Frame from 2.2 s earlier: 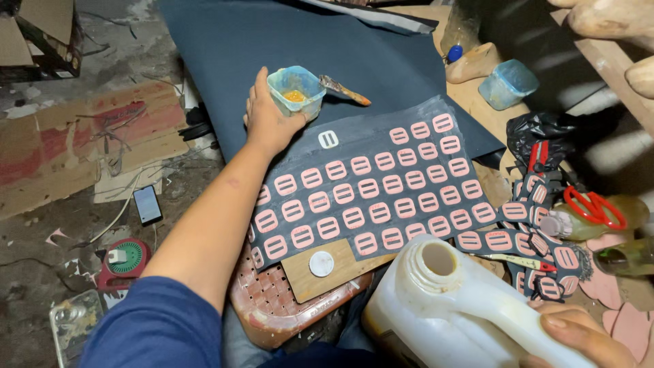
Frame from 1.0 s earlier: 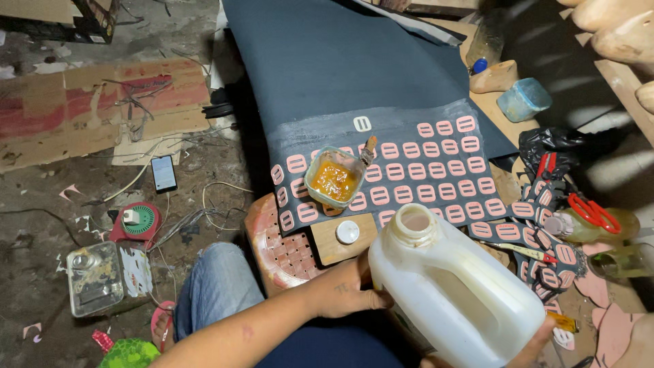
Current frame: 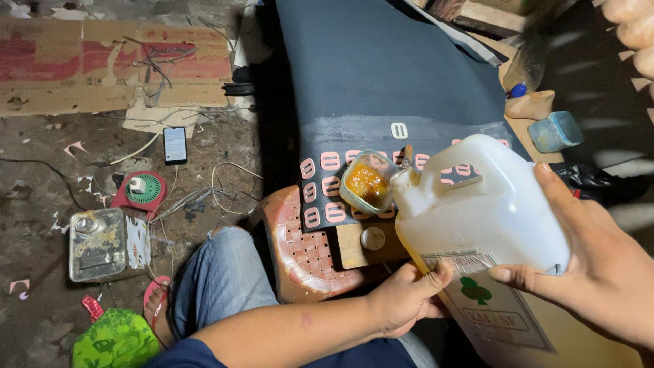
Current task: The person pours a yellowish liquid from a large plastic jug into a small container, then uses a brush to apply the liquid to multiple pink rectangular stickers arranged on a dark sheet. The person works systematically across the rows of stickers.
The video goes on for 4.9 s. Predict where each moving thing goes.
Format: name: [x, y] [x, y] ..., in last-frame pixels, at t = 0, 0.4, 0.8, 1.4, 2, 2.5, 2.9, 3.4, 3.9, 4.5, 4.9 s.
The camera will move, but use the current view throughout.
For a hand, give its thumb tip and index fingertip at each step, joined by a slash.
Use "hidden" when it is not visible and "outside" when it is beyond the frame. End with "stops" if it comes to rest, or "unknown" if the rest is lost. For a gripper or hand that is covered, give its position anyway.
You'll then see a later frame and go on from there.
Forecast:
large white plastic jug: [490, 245] [488, 239] [489, 238] [491, 254] [488, 262] [505, 279] [512, 294] [505, 291] [515, 294] [514, 317] outside
white round jug cap: [372, 238] [372, 238] [372, 238] [372, 238] [378, 238] [384, 238] [396, 238] [467, 195] [490, 210] [501, 236] [452, 241]
left hand: [443, 265]/[463, 258] [443, 260]/[464, 255] [444, 258]/[466, 254] [443, 269]/[451, 264] [400, 253]/[391, 239] [380, 256]/[387, 238] [404, 249]/[402, 230] [472, 208]/[467, 189] [491, 232]/[501, 210] [504, 264]/[500, 247] [547, 367]/[613, 337]
right hand: [509, 275]/[554, 175] [502, 267]/[547, 161] [499, 264]/[543, 160] [502, 296]/[570, 202] [492, 305]/[589, 236] [505, 329]/[608, 272] [508, 350]/[622, 298] [513, 344]/[596, 299] [524, 337]/[614, 308] [542, 363]/[615, 330] outside/[613, 324]

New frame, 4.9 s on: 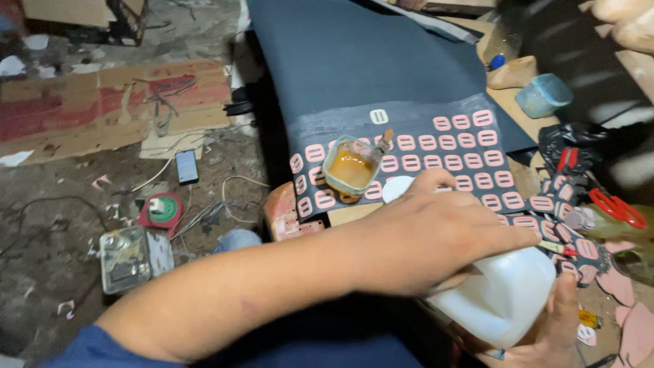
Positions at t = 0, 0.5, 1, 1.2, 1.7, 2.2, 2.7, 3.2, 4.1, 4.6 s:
large white plastic jug: [488, 291] outside outside outside outside [94, 346] hidden hidden hidden hidden
white round jug cap: [398, 188] outside hidden hidden hidden hidden hidden hidden hidden hidden
small wooden-handled brush: [384, 142] [384, 142] [384, 142] [384, 142] [384, 142] [384, 142] [384, 142] [384, 142] [384, 142] [414, 153]
thin wooden board: [353, 214] [353, 214] [353, 214] [353, 214] [353, 214] [353, 214] [361, 218] [361, 214] [370, 201] [370, 201]
left hand: [472, 281]/[526, 243] [204, 293]/[217, 282] outside outside outside [198, 266]/[191, 256] [328, 237]/[337, 237] [276, 214]/[296, 216] [290, 212]/[284, 207] [366, 208]/[319, 155]
right hand: [476, 305]/[552, 245] [427, 305]/[455, 221] [407, 241]/[407, 229] [415, 253]/[418, 249] [382, 223]/[378, 216] [430, 342]/[409, 297] [435, 255]/[434, 239] [501, 231]/[495, 228] [396, 149]/[381, 164] [413, 149]/[400, 154]

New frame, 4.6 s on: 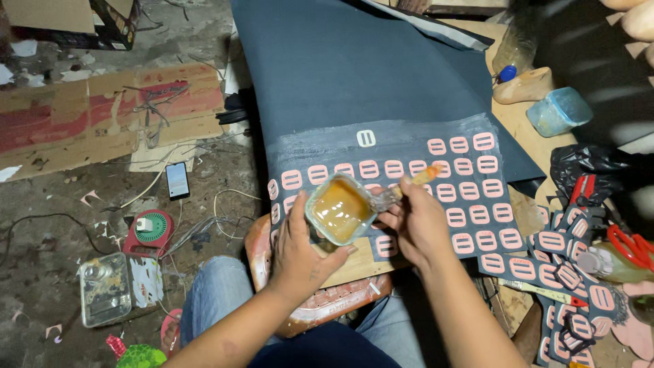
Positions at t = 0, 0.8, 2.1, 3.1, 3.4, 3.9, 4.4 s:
small square container of yellow glue: [340, 211] [483, 204] stops
small wooden-handled brush: [407, 186] [559, 253] [466, 253] [443, 256] [448, 258] [444, 253] [436, 233]
left hand: [351, 251]/[298, 191] [476, 248]/[456, 174] [271, 163]/[251, 162] [353, 164]/[351, 147] [377, 154]/[377, 133] [369, 149]/[365, 140] [344, 223]/[341, 206]
right hand: [406, 182]/[392, 186] [566, 248]/[555, 245] [480, 250]/[463, 245] [463, 257]/[446, 252] [467, 260]/[451, 252] [462, 254]/[445, 250] [459, 246]/[438, 247]

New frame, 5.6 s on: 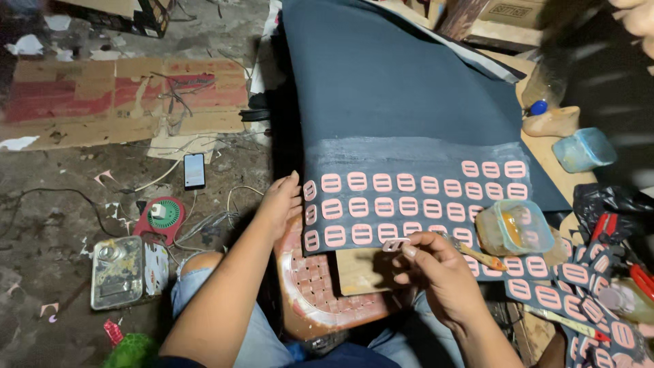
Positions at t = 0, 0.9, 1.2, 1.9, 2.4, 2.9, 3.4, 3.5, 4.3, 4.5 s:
large dark sheet with rows of pink pieces: [409, 128] [396, 129] [395, 129] [395, 128] [395, 129] [396, 130] stops
pink slotted piece with white back: [394, 244] [310, 168] [309, 168] [307, 168] [307, 167] [306, 168] stops
pink slotted piece: [470, 168] [470, 168] [470, 168] [470, 168] [470, 168] [470, 168] [470, 168] [470, 168] [485, 175] [490, 172]
right hand: [412, 250]/[408, 243] [322, 157]/[323, 147] [320, 157]/[323, 147] [318, 157]/[322, 148] [317, 157]/[322, 148] [310, 158]/[321, 146] [479, 152]/[477, 145] [482, 176]/[478, 160] [485, 180]/[499, 181] [496, 172]/[504, 174]

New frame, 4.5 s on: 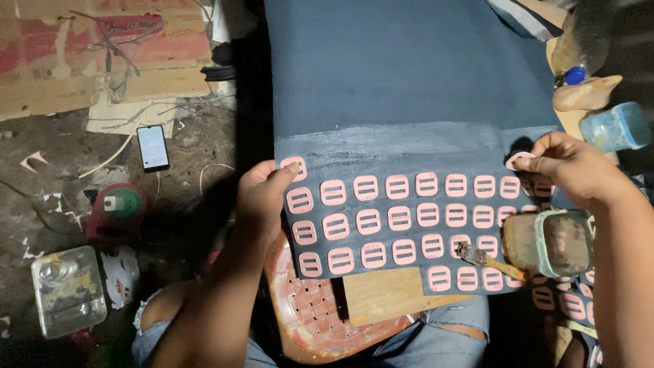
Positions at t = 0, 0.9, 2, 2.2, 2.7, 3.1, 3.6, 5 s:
small square container of yellow glue: [549, 243] [549, 243] [549, 243] [549, 243] [549, 243] [549, 243] [543, 238] [608, 253]
pink slotted piece: [519, 160] [344, 160] [321, 161] [322, 161] [321, 161] [316, 160] [337, 180] [337, 180]
left hand: [292, 166]/[300, 166] [296, 170]/[305, 160] [295, 172]/[306, 161] [296, 172]/[306, 162] [295, 171]/[307, 160] [295, 170]/[306, 160] [297, 209]/[304, 191] [328, 242]/[285, 209]
right hand: [522, 158]/[530, 160] [353, 156]/[351, 155] [331, 151]/[339, 136] [332, 151]/[340, 137] [328, 155]/[330, 151] [327, 161]/[315, 149] [568, 205]/[596, 183] [561, 197]/[567, 187]

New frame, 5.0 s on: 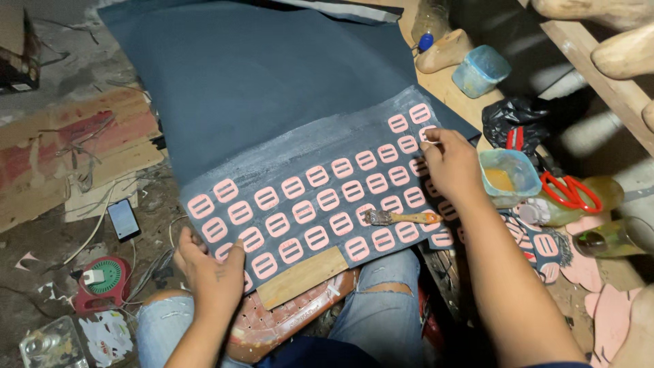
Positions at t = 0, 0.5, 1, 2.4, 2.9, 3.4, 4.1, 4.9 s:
pink slotted piece: [398, 124] [400, 122] [410, 130] [261, 178] stops
pink slotted piece: [419, 113] [419, 113] [419, 113] [419, 113] [419, 113] [419, 113] [428, 115] [440, 120]
left hand: [238, 243]/[188, 225] [273, 260]/[265, 233] [288, 168]/[287, 148] [239, 160]/[238, 137] [252, 176]/[236, 137] [251, 183]/[236, 136] stops
right hand: [426, 143]/[430, 134] [393, 127]/[408, 112] [411, 134]/[421, 137] [265, 171]/[275, 160] [264, 172]/[273, 160] [260, 173]/[274, 156] [418, 124]/[436, 114] [445, 105]/[458, 113]

